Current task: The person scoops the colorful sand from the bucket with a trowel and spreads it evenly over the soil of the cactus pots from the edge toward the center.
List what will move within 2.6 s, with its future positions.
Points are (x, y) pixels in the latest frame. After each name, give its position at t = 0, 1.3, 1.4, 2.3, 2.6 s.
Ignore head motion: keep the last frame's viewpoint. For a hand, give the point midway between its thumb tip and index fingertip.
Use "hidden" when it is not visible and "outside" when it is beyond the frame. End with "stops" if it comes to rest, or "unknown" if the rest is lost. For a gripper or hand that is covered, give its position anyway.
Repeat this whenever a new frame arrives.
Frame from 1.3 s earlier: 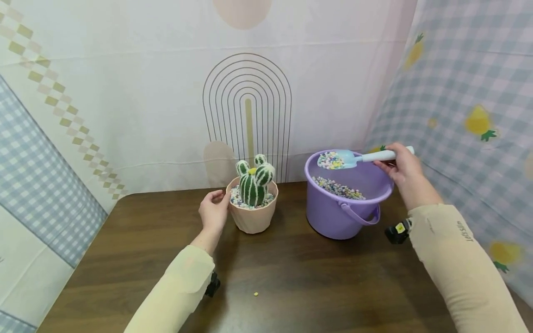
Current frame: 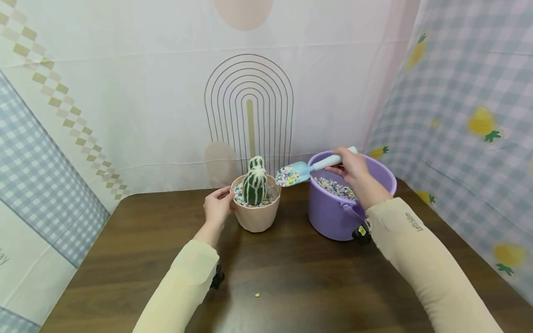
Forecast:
light blue trowel: (311, 168) (301, 165) (301, 165) (296, 160) (308, 155)
right hand: (337, 153) (321, 145) (321, 145) (310, 142) (325, 136)

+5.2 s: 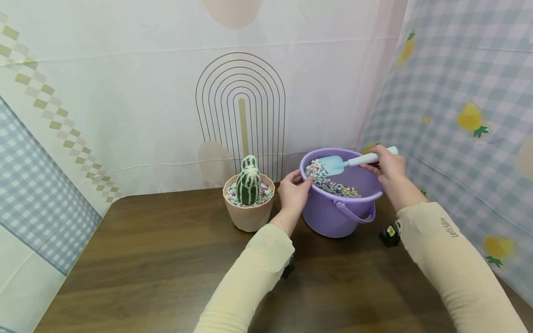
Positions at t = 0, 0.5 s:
light blue trowel: (346, 164) (358, 161)
right hand: (374, 150) (385, 151)

